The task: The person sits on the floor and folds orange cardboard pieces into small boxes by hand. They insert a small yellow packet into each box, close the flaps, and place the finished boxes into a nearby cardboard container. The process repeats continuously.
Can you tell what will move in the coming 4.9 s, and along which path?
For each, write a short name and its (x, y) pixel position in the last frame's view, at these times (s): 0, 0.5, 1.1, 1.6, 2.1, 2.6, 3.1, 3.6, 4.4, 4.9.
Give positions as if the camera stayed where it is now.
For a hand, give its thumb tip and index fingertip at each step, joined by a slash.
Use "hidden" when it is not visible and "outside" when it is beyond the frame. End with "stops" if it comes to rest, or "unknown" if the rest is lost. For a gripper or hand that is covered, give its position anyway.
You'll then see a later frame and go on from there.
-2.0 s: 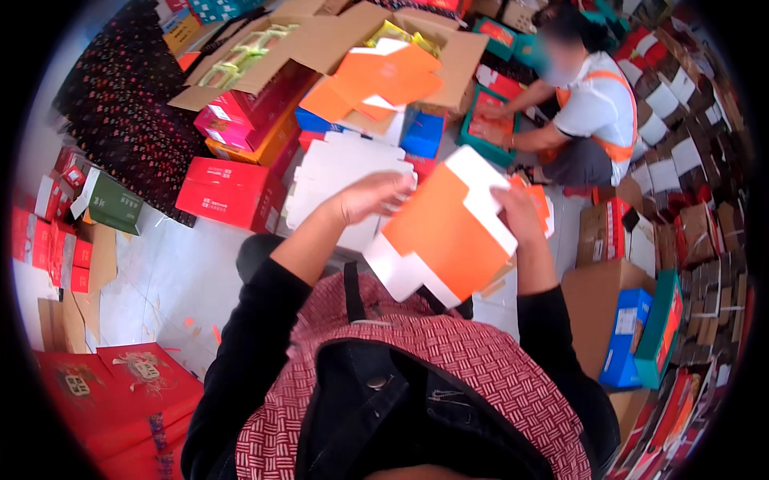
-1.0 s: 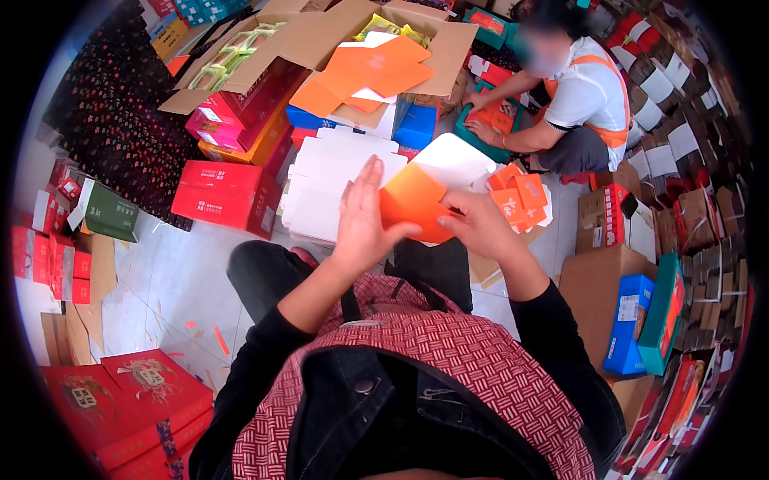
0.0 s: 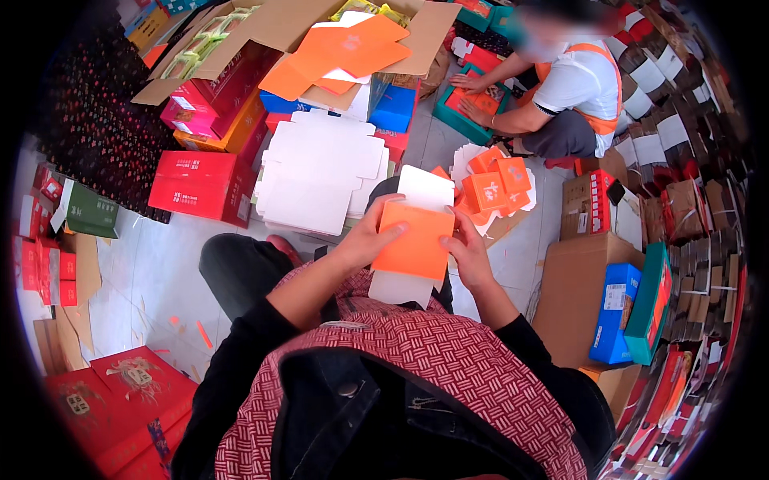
orange cardboard box: (413, 240) (428, 243) (433, 251) (432, 253) (430, 256) (434, 255) (451, 257) (449, 257) (435, 250) (361, 209)
left hand: (407, 226)/(403, 198) (412, 217)/(412, 211) (420, 223)/(424, 210) (423, 230)/(414, 206) (425, 232)/(420, 204) (423, 227)/(419, 211) (454, 239)/(455, 219) (454, 227)/(450, 224) (426, 226)/(427, 213) (359, 190)/(334, 184)
right hand: (441, 240)/(446, 208) (456, 232)/(450, 218) (472, 178)/(454, 184) (437, 220)/(424, 198) (440, 221)/(422, 205) (479, 226)/(477, 215) (480, 224)/(481, 222) (474, 224)/(474, 215) (477, 229)/(469, 222) (366, 164)/(359, 162)

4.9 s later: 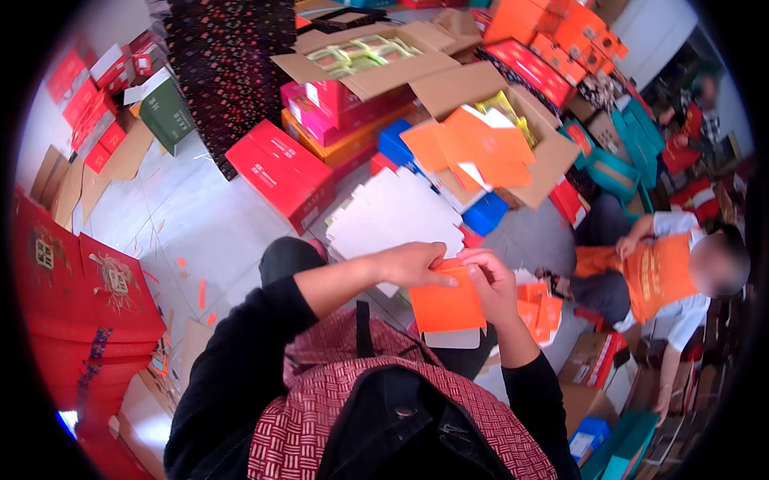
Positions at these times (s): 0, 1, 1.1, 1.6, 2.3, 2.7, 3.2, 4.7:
orange cardboard box: (446, 300) (295, 135) (297, 133) (340, 119) (503, 270) (472, 366) (479, 353) (463, 369)
small yellow packet: hidden (336, 61) (333, 56) (352, 70) (536, 278) (492, 352) hidden hidden
left hand: (453, 285)/(431, 267) (266, 145)/(276, 136) (269, 144)/(279, 134) (308, 138)/(316, 127) (464, 273)/(456, 243) (429, 370)/(424, 363) (471, 342)/(473, 313) (442, 400)/(465, 372)
right hand: (470, 268)/(465, 264) (331, 66)/(346, 59) (331, 63)/(345, 58) (361, 78)/(379, 65) (512, 304)/(556, 288) (489, 380)/(511, 355) (503, 354)/(496, 341) (493, 369)/(476, 358)

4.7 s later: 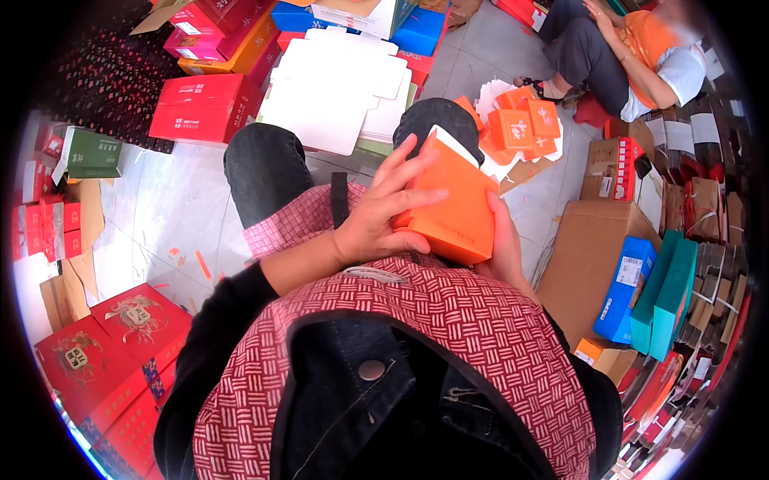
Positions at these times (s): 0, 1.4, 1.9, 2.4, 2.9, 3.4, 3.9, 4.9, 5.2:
small yellow packet: hidden (456, 159) (462, 173) (464, 174) (466, 174) (469, 175) hidden hidden hidden
left hand: (430, 253)/(446, 204) (407, 224)/(425, 205) (421, 207)/(427, 142) (430, 163)/(443, 163) (423, 164)/(436, 159) (432, 170)/(442, 162) (428, 173)/(434, 148) (425, 180)/(431, 161) (427, 182)/(433, 164)
right hand: (492, 192)/(467, 184) (456, 249)/(500, 168) (473, 240)/(500, 179) (489, 192)/(483, 179) (493, 193)/(491, 188) (480, 165)/(463, 157) (466, 179)/(458, 153) (487, 156)/(474, 150) (494, 189)/(493, 169)

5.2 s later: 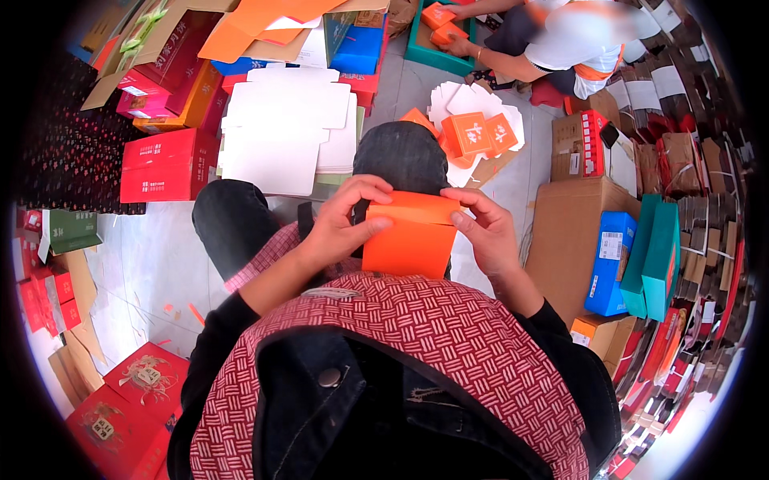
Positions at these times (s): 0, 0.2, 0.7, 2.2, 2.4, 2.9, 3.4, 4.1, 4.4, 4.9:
orange cardboard box: (410, 235) (409, 237) (408, 239) (404, 245) (404, 244) (405, 241) (398, 262) (399, 265) (398, 265) (408, 265)
left hand: (384, 221)/(387, 202) (400, 227)/(404, 203) (404, 229)/(408, 207) (397, 258)/(402, 241) (400, 256)/(403, 228) (390, 239)/(395, 210) (395, 246)/(402, 227) (384, 255)/(394, 245) (377, 235)/(391, 243) (366, 199)/(377, 244)
right hand: (451, 215)/(447, 194) (447, 223)/(444, 199) (442, 224)/(440, 206) (428, 256)/(426, 242) (429, 255)/(426, 244) (424, 255)/(429, 232) (435, 298)/(429, 284) (435, 293)/(430, 285) (435, 291)/(430, 284) (453, 242)/(448, 255)

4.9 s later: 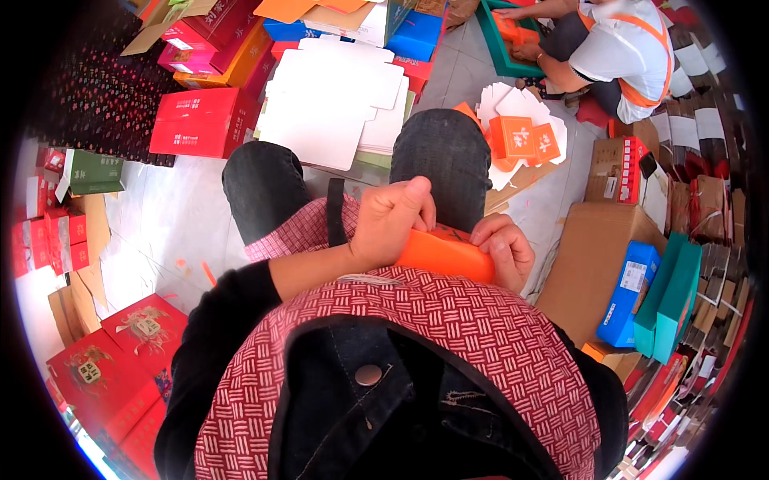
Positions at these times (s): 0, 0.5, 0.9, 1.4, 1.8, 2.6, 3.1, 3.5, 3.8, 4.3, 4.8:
orange cardboard box: (445, 254) (445, 252) (446, 250) (440, 243) (441, 179) (451, 196) (453, 203) (442, 193) (421, 201) (467, 133) (461, 125)
left hand: (414, 179)/(416, 227) (433, 215)/(424, 233) (437, 253)/(444, 238) (397, 266)/(418, 177) (391, 138)/(404, 123) (439, 178)/(422, 144) (439, 244)/(462, 164) (421, 213)/(429, 154) (408, 200)/(415, 169) (448, 213)/(468, 131) (658, 449)/outside
right hand: (494, 239)/(486, 252) (483, 243)/(484, 257) (481, 241)/(484, 257) (510, 226)/(489, 219) (494, 185)/(476, 164) (474, 194)/(469, 175) (482, 200)/(468, 176) (468, 229)/(489, 163) (450, 254)/(490, 172) (469, 141)/(467, 139) (465, 139)/(468, 150)

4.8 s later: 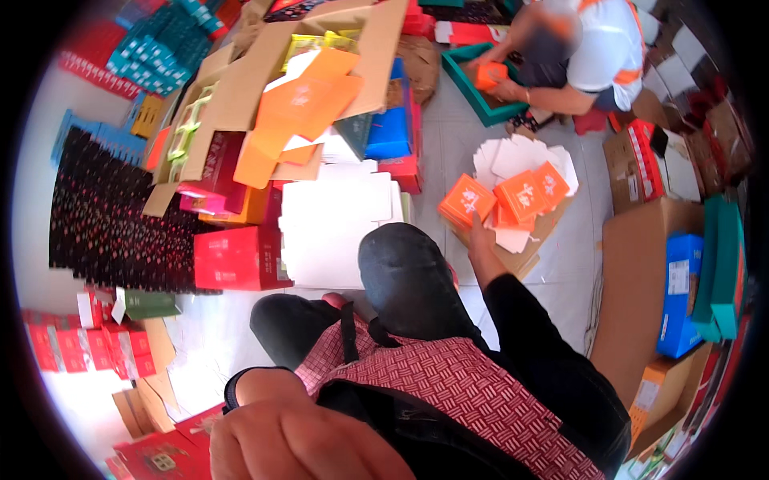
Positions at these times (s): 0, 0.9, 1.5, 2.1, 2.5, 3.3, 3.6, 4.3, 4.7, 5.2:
orange cardboard box: (309, 100) (314, 88) (225, 35) (304, 257) (350, 253) (300, 315) (375, 299) (427, 284) (434, 286) (426, 294)
left hand: outside (151, 422)/(153, 416) (189, 288)/(190, 276) (304, 300)/(298, 281) (316, 301)/(290, 282) (319, 320)/(299, 278) (353, 303)/(338, 256) (400, 269)/(400, 242) (404, 273)/(405, 255) (396, 276)/(403, 260)
right hand: (475, 214)/(484, 221) (291, 136)/(296, 112) outside (363, 261)/(365, 235) (362, 289)/(361, 273) (318, 289)/(315, 255) (391, 288)/(402, 212) (447, 265)/(454, 228) (449, 261)/(438, 249) (463, 233)/(451, 235)

